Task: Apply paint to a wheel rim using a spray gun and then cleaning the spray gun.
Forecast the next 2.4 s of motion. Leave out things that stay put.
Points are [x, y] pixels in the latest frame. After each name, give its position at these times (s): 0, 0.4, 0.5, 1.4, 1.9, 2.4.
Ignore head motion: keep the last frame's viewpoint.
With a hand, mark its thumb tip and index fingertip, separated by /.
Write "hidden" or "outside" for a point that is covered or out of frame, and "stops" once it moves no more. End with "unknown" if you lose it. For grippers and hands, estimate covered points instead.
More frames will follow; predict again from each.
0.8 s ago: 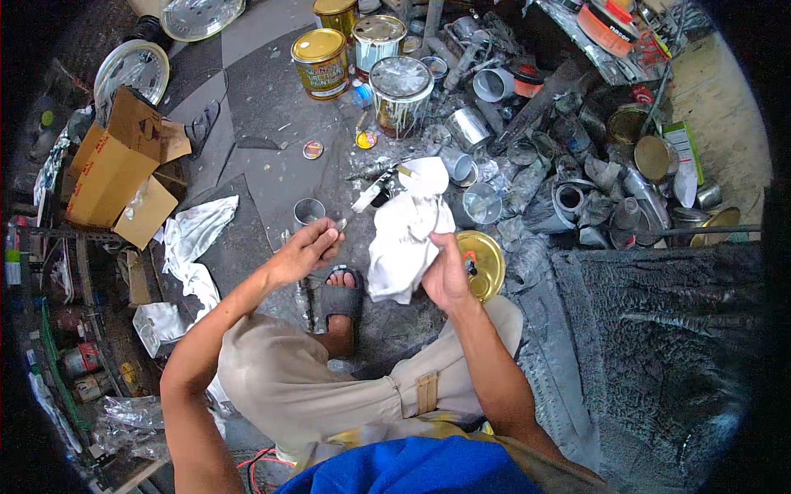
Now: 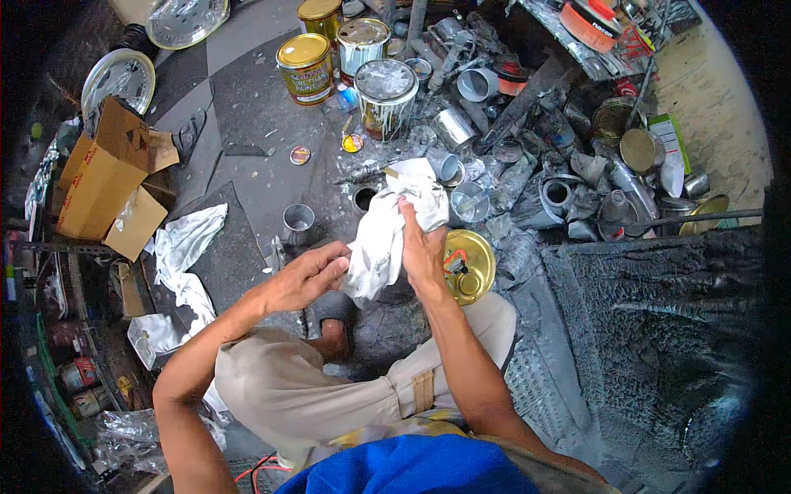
white cloth rag: [393, 232] [441, 223] [430, 219] [432, 202] [405, 295] [395, 293]
paint-stained metal knife: [336, 199] [325, 198] [334, 174] [365, 229] [363, 261] hidden
left hand: [348, 263]/[351, 271] [296, 235]/[303, 241] [305, 228]/[309, 232] [322, 263]/[321, 256] [352, 273]/[350, 261] [307, 265]/[287, 271]
right hand: [404, 203]/[403, 196] [459, 198]/[441, 193] [460, 195]/[432, 191] [448, 178]/[449, 179] [401, 305]/[411, 294] [380, 219]/[365, 188]

